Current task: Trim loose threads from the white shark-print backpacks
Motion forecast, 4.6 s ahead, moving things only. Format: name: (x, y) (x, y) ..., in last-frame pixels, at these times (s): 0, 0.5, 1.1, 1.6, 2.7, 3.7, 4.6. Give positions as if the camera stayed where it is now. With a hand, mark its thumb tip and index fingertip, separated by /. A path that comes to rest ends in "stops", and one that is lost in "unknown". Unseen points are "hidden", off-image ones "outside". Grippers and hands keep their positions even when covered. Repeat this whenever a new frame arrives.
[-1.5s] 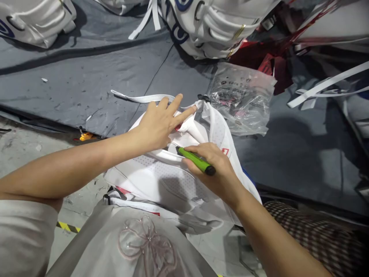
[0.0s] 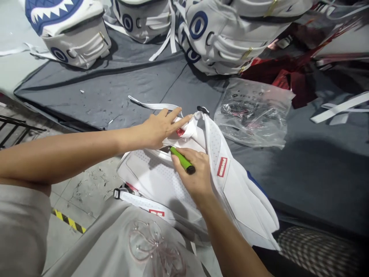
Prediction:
green pen-shaped thread trimmer: (182, 160) (177, 157) (178, 159) (172, 157) (169, 153) (234, 129) (301, 133)
white shark-print backpack: (196, 183) (199, 182) (199, 181) (193, 179) (189, 180) (194, 174) (186, 182)
left hand: (161, 142)/(192, 116) (163, 139)/(193, 117) (157, 139)/(189, 113) (158, 138)/(189, 112) (155, 132)/(184, 115) (155, 132)/(181, 117) (157, 133)/(182, 114)
right hand: (174, 156)/(173, 151) (169, 155)/(167, 148) (167, 156)/(167, 148) (164, 151)/(162, 146) (160, 149)/(159, 145) (236, 127)/(238, 120) (277, 126)/(269, 128)

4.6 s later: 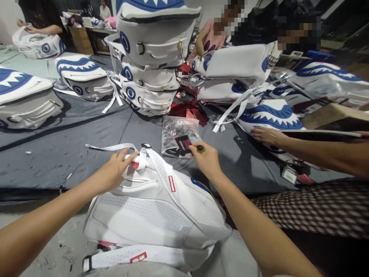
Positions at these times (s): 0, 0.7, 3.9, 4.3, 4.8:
green pen-shaped thread trimmer: (199, 148) (151, 180) hidden (174, 157) (172, 153)
white shark-print backpack: (155, 209) (159, 211) (244, 142) stops
white shark-print backpack: (157, 32) (157, 32) (157, 32) (160, 18) outside
black and pink tag: (183, 144) (137, 180) hidden hidden hidden
left hand: (120, 174)/(135, 152) (114, 196)/(117, 189) (172, 148)/(175, 142) (177, 65)/(179, 42) unknown
right hand: (189, 147)/(187, 148) (151, 181)/(142, 180) unknown

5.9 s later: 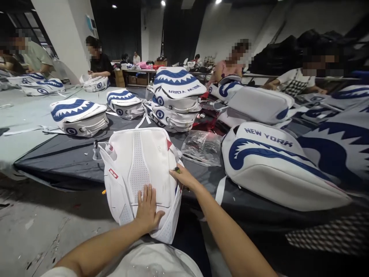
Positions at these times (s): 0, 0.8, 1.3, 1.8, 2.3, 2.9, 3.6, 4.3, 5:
green pen-shaped thread trimmer: (178, 170) (200, 175) (191, 169) (196, 163) (206, 152) (216, 184) (202, 176) (197, 166) (202, 169)
white shark-print backpack: (143, 181) (176, 187) (172, 183) (170, 181) (165, 175) (161, 172) (158, 167) (155, 162) (154, 164)
left hand: (160, 209)/(154, 190) (173, 142)/(165, 141) (174, 144)/(166, 143) (174, 144)/(166, 143) (160, 148)/(155, 141) (187, 179)/(184, 176) (184, 176)/(183, 178) stops
right hand: (171, 171)/(172, 169) (207, 171)/(201, 166) (192, 162)/(190, 164) (190, 160)/(189, 164) (192, 147)/(191, 143) (202, 176)/(200, 180) (189, 173)/(191, 179) (186, 172)/(194, 180) (187, 172)/(191, 178)

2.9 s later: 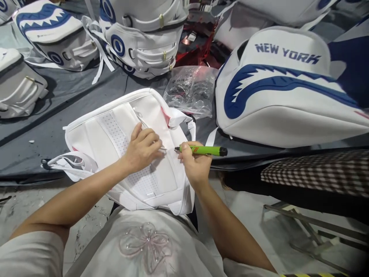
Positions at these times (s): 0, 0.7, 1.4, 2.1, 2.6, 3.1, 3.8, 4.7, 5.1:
green pen-shaped thread trimmer: (202, 150) (184, 142) (177, 129) (182, 134) (176, 134) (172, 131) (187, 180) (164, 189) (164, 165)
white shark-print backpack: (128, 150) (123, 144) (118, 138) (117, 141) (117, 143) (118, 141) (127, 167) (154, 185) (151, 180)
left hand: (164, 149)/(161, 146) (160, 147)/(159, 149) (159, 148)/(160, 150) (160, 149)/(158, 150) (158, 146)/(156, 150) (159, 147)/(158, 150) (148, 148)/(137, 141) (147, 155)/(148, 114) (146, 146)/(149, 115)
right hand: (182, 143)/(180, 148) (166, 142)/(170, 148) (162, 140)/(173, 148) (163, 140)/(169, 147) (163, 141)/(169, 148) (160, 142)/(169, 148) (174, 165)/(173, 149) (149, 182)/(143, 171) (153, 165)/(149, 157)

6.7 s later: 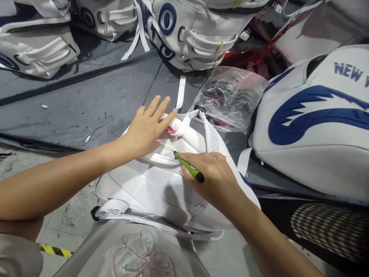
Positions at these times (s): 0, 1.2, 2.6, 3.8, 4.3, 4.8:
green pen-shaped thread trimmer: (189, 167) (172, 163) (165, 164) (150, 157) stops
white shark-print backpack: (173, 181) (176, 187) (184, 182) (182, 179) stops
left hand: (158, 141)/(176, 111) (158, 142)/(166, 107) (138, 141)/(144, 97) (139, 140)/(147, 101) stops
right hand: (185, 165)/(176, 158) (167, 160)/(162, 155) (159, 161)/(154, 153) (145, 158)/(138, 150) (144, 158)/(137, 150) (149, 160)/(143, 149)

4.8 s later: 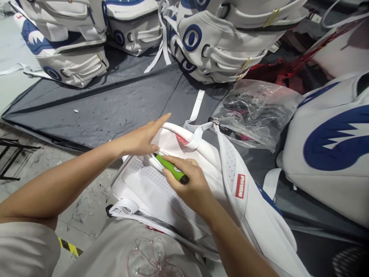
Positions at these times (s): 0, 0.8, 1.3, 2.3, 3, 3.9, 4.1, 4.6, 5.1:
green pen-shaped thread trimmer: (171, 168) (202, 182) (202, 177) (241, 146) hidden (334, 162) (334, 204) (357, 205) hidden
white shark-print backpack: (199, 196) (192, 194) (186, 191) (183, 193) (188, 183) (195, 209) (193, 226) (182, 218) (177, 198)
black and pink tag: hidden hidden hidden hidden hidden (275, 139) (241, 163) (248, 143) (165, 160)
left hand: (158, 149)/(170, 114) (160, 149)/(171, 115) (181, 156)/(207, 125) (175, 150)/(194, 129) (176, 149)/(195, 129) (207, 141)/(210, 118) (228, 159)/(220, 166) (161, 169)/(154, 142) (147, 165)/(141, 145)
right hand: (168, 170)/(163, 159) (193, 179)/(187, 172) (197, 173)/(191, 167) (249, 151)/(241, 142) (226, 128)/(228, 123) (283, 145)/(274, 162) (274, 181)/(268, 172) (250, 162)/(243, 160) (175, 166)/(170, 165)

